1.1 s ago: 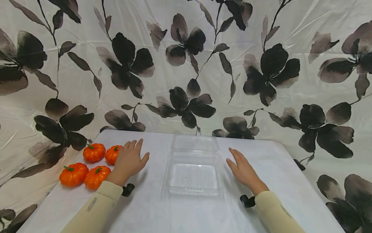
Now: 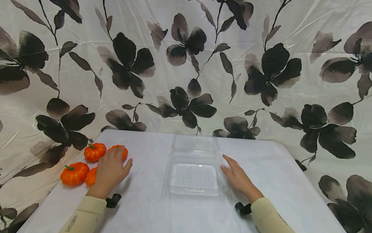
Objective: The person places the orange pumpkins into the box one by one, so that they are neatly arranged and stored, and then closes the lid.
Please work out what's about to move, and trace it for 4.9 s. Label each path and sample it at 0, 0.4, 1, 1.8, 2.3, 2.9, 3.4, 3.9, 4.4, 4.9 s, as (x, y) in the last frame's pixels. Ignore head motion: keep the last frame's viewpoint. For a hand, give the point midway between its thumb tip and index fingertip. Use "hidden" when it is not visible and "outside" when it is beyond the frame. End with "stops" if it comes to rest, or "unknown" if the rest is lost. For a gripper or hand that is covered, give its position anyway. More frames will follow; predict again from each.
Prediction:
small orange pumpkin: (93, 177) (93, 177) (93, 177) (93, 177) (99, 177) (101, 176) (103, 174) (108, 172) (113, 169) (119, 166)
left hand: (122, 154) (114, 155) (105, 160) (99, 166) (99, 168) (100, 171) (103, 171) (107, 167) (112, 164) (116, 162)

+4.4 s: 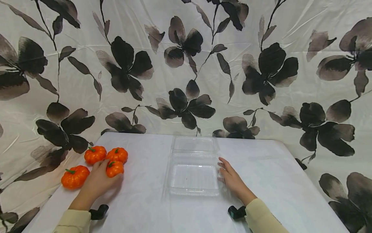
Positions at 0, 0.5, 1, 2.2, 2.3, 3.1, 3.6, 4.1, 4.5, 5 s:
small orange pumpkin: (112, 170) (117, 167) (125, 165) (150, 159) (152, 159) (166, 161) (175, 164) (183, 167) (188, 170) (195, 172)
left hand: (112, 166) (116, 164) (124, 161) (149, 156) (151, 156) (164, 158) (173, 161) (181, 164) (186, 166) (193, 169)

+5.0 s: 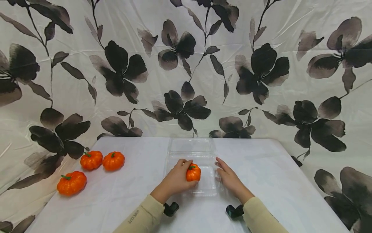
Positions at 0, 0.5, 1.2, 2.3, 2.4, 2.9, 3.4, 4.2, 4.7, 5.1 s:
small orange pumpkin: (191, 173) (196, 175) (202, 175) (207, 178) stops
left hand: (189, 170) (194, 171) (199, 173) (205, 175) (205, 175) (206, 172) (200, 167) (183, 161) (172, 159) (161, 160)

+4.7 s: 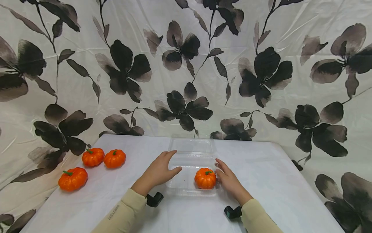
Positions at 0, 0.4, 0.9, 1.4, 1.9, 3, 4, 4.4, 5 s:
left hand: (174, 159) (163, 159) (151, 160) (141, 162) (132, 163) (112, 165) (92, 167) (84, 167) (76, 167)

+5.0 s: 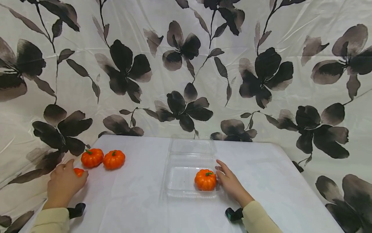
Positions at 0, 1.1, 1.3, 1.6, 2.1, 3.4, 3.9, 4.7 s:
small orange pumpkin: (76, 176) (72, 180) (72, 180) (76, 179) (82, 176) (100, 172) (108, 169) (124, 168)
left hand: (75, 167) (72, 171) (73, 172) (76, 172) (81, 167) (100, 162) (110, 161) (125, 161)

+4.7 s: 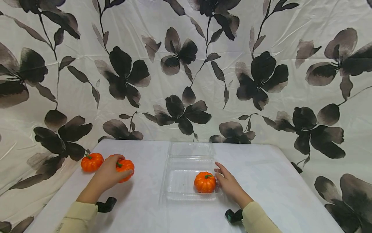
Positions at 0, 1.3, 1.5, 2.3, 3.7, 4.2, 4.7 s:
small orange pumpkin: (123, 170) (152, 169) (156, 169) (171, 170) (183, 180) stops
left hand: (125, 164) (153, 164) (157, 164) (171, 166) (184, 176) (182, 178) (182, 179)

